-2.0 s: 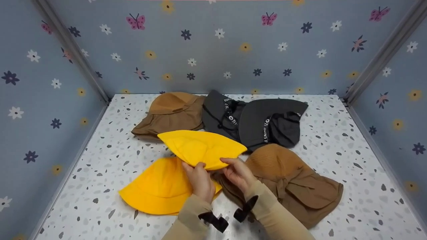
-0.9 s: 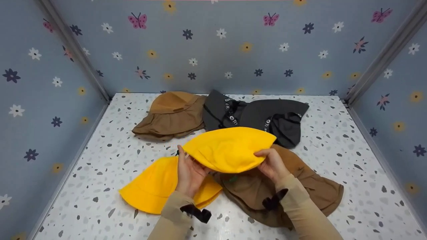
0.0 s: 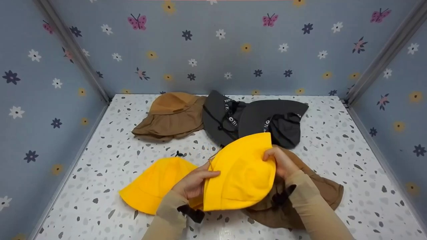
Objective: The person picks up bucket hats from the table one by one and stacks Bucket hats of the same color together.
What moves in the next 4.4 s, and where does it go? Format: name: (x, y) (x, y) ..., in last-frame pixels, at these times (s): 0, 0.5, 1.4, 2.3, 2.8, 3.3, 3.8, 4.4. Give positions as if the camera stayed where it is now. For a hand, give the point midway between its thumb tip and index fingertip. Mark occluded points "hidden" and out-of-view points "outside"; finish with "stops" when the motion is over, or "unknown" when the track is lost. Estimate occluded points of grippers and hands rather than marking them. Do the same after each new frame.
yellow bucket hat: (241, 173) (239, 162) (220, 143) (214, 140) (213, 143) (199, 152) (187, 167) (174, 174)
left hand: (215, 161) (213, 155) (203, 152) (204, 150) (194, 144) (165, 143) (148, 153) (132, 168)
right hand: (255, 151) (251, 143) (235, 147) (226, 156) (227, 155) (218, 161) (208, 170) (205, 170)

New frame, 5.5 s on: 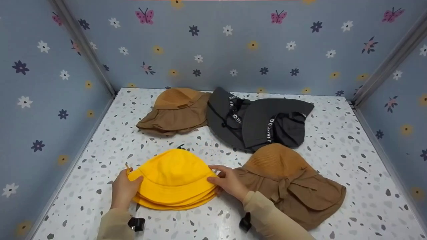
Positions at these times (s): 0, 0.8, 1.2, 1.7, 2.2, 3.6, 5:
left hand: (130, 169) (149, 159) (182, 157) (185, 161) unknown
right hand: (202, 170) (204, 168) (193, 175) (192, 180) (193, 180) unknown

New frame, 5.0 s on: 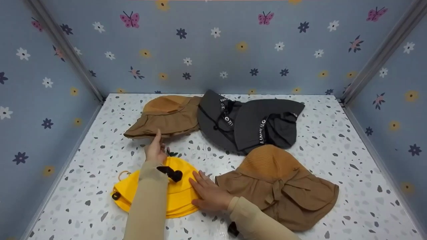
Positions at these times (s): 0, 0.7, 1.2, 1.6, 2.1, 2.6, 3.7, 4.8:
brown bucket hat with leather label: (165, 117) (164, 119) (161, 119) (159, 122) (159, 123) (161, 123) (207, 129) (221, 132)
left hand: (154, 130) (154, 132) (150, 129) (146, 131) (148, 132) (151, 132) (185, 142) (186, 135)

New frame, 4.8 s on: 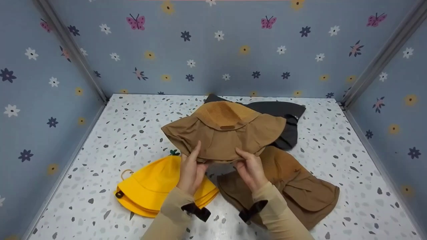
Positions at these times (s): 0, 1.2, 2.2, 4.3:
brown bucket hat with leather label: (224, 132) (228, 136) (241, 145) (286, 184)
left hand: (189, 135) (193, 136) (189, 133) (229, 166)
right hand: (234, 142) (253, 137) (267, 143) unknown

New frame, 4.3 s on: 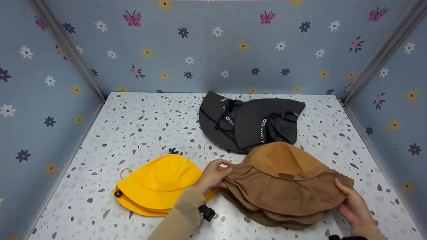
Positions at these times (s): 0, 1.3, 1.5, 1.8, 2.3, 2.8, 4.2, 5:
brown bucket hat with leather label: (286, 181) (280, 183) (278, 183) (277, 182) (278, 182) (278, 185) (281, 181) (281, 181)
left hand: (229, 164) (231, 159) (243, 157) (264, 169) unknown

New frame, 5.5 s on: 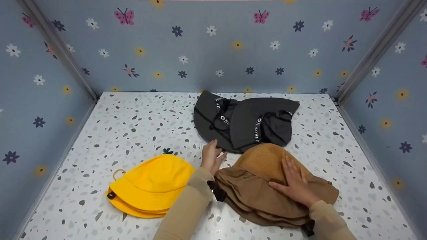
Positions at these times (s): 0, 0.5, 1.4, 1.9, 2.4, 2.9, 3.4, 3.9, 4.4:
dark gray bucket hat with lettered band: (214, 120) (214, 121) (212, 121) (210, 122) (207, 122) (206, 124) (205, 125) stops
left hand: (210, 137) (211, 138) (209, 138) (209, 137) (207, 137) (208, 139) (208, 139) (190, 138) (190, 139)
right hand: (271, 167) (271, 166) (273, 156) (257, 158) (236, 144) (228, 140) stops

